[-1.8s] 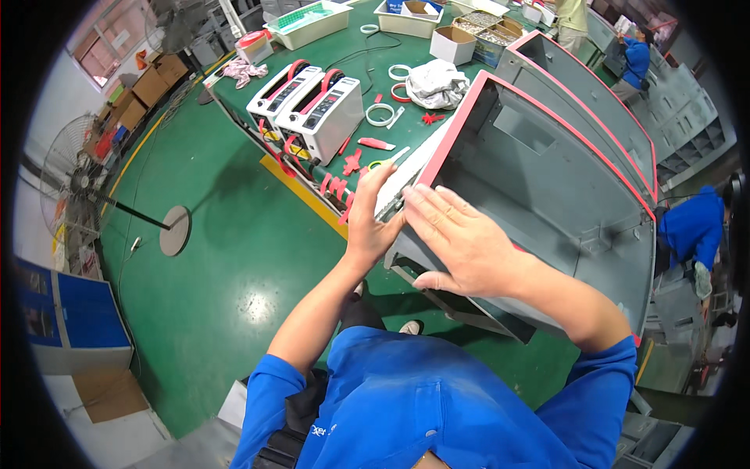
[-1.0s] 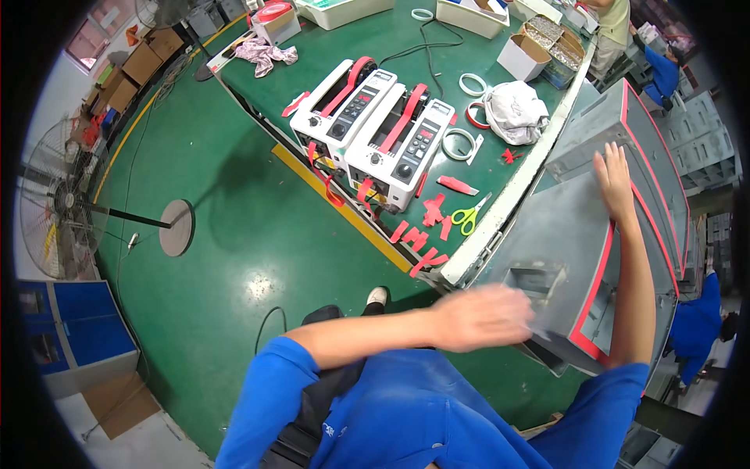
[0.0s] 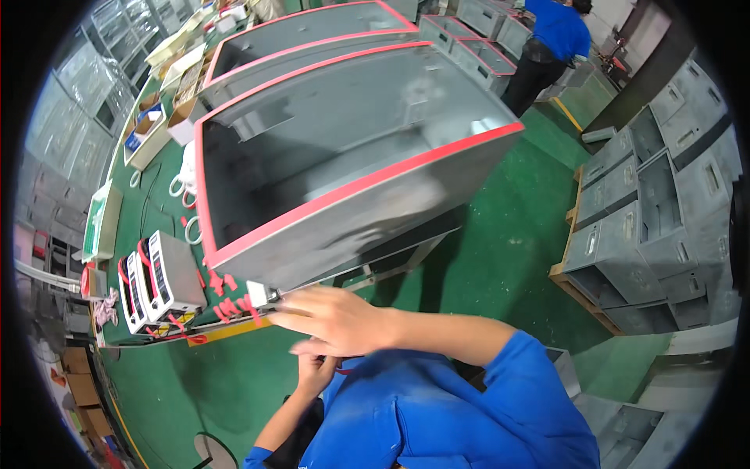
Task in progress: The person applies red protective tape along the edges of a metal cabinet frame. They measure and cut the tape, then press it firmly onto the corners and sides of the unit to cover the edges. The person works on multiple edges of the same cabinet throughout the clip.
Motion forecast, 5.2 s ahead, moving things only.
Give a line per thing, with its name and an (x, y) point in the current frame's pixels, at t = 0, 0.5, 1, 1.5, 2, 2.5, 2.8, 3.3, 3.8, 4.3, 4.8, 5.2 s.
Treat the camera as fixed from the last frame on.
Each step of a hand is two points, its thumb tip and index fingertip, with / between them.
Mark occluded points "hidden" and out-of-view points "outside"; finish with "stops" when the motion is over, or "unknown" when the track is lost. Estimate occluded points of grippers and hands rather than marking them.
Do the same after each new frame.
red tape strip: (343, 372) (472, 278) (487, 141) (445, 109) (442, 115) (452, 118) (452, 124) (449, 124) (450, 124) (450, 123) (452, 123) (456, 120)
left hand: (338, 347)/(340, 348) (474, 292)/(473, 284) (470, 175)/(466, 171) (489, 152)/(479, 152) (518, 151)/(515, 158) (522, 146)/(524, 151) (524, 157)/(528, 163) stops
right hand: (301, 349)/(275, 315) (524, 243)/(521, 239) (530, 79)/(529, 76) (456, 30)/(452, 30) (423, 35)/(422, 35) (424, 45)/(422, 45) (426, 49)/(422, 51) (424, 50)/(420, 52) (426, 49)/(421, 50) (425, 49)/(422, 50) (422, 50)/(417, 51) (428, 46)/(424, 51)

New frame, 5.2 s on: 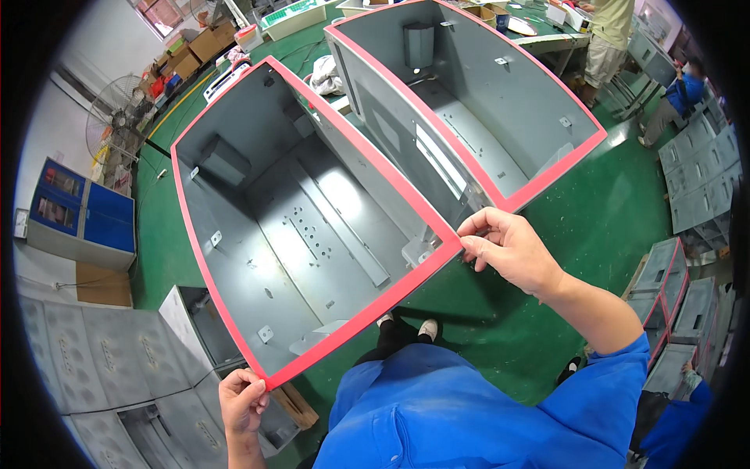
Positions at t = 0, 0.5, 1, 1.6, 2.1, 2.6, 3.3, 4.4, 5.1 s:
red tape strip: (369, 314) (365, 319) (332, 340) (334, 341) (334, 342) (336, 339) (354, 326) (351, 334) (351, 334)
left hand: (259, 382)/(255, 386) (262, 382)/(258, 386) (272, 372)/(273, 376) (277, 374)/(277, 377) (278, 374)/(277, 378) (281, 375)/(269, 371) (294, 390)/(281, 367) (326, 331)/(352, 301) (310, 390)/(344, 346)
right hand: (466, 239)/(462, 236) (463, 237)/(462, 236) (475, 226)/(477, 223) (477, 217)/(479, 214) (476, 217)/(478, 214) (479, 217)/(480, 213) (463, 221)/(462, 227) (511, 280)/(497, 268) (439, 335)/(445, 319)

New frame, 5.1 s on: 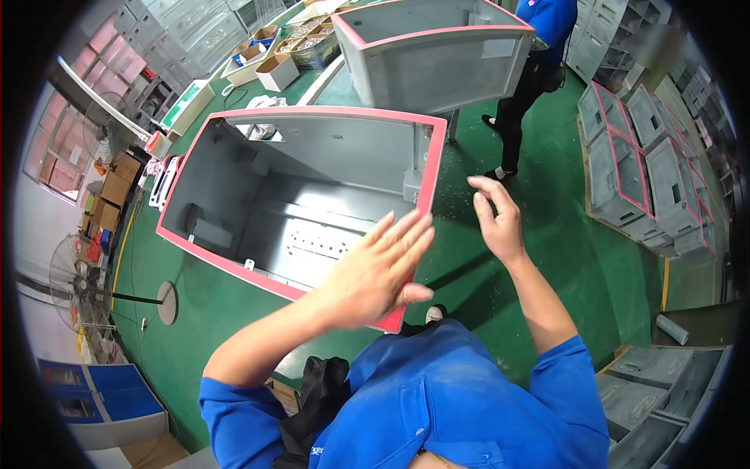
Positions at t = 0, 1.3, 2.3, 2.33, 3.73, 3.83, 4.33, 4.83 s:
gray metal cabinet with red-taped rim: (311, 205) (311, 205) (291, 206) (289, 206) (302, 215) (305, 215) (309, 215) (312, 213)
left hand: (430, 299)/(426, 232) (278, 382)/(270, 347) (158, 223)/(161, 208) (158, 223)/(161, 208) (162, 226)/(172, 210) (161, 224)/(172, 209) (160, 223)/(170, 207) (158, 222)/(167, 206)
right hand: (478, 199)/(471, 184) (398, 357)/(396, 327) (416, 167)/(451, 133) (409, 182)/(443, 144) (479, 183)/(484, 178) (474, 189)/(477, 181) (444, 203)/(459, 189) (443, 196)/(457, 181)

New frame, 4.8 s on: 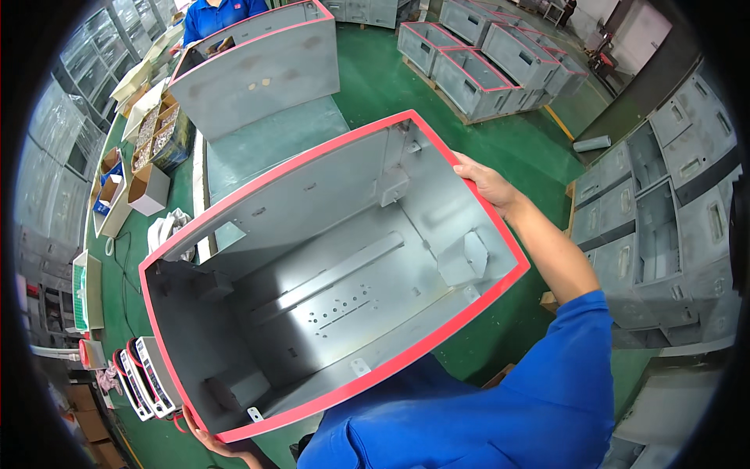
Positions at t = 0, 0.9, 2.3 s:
gray metal cabinet with red-taped rim: (332, 279) (332, 277) (260, 290)
left hand: (194, 433)/(179, 408) (208, 442)/(184, 412) (183, 413)/(179, 389)
right hand: (455, 167)/(440, 154) (516, 248)/(496, 224) (543, 226)/(525, 213)

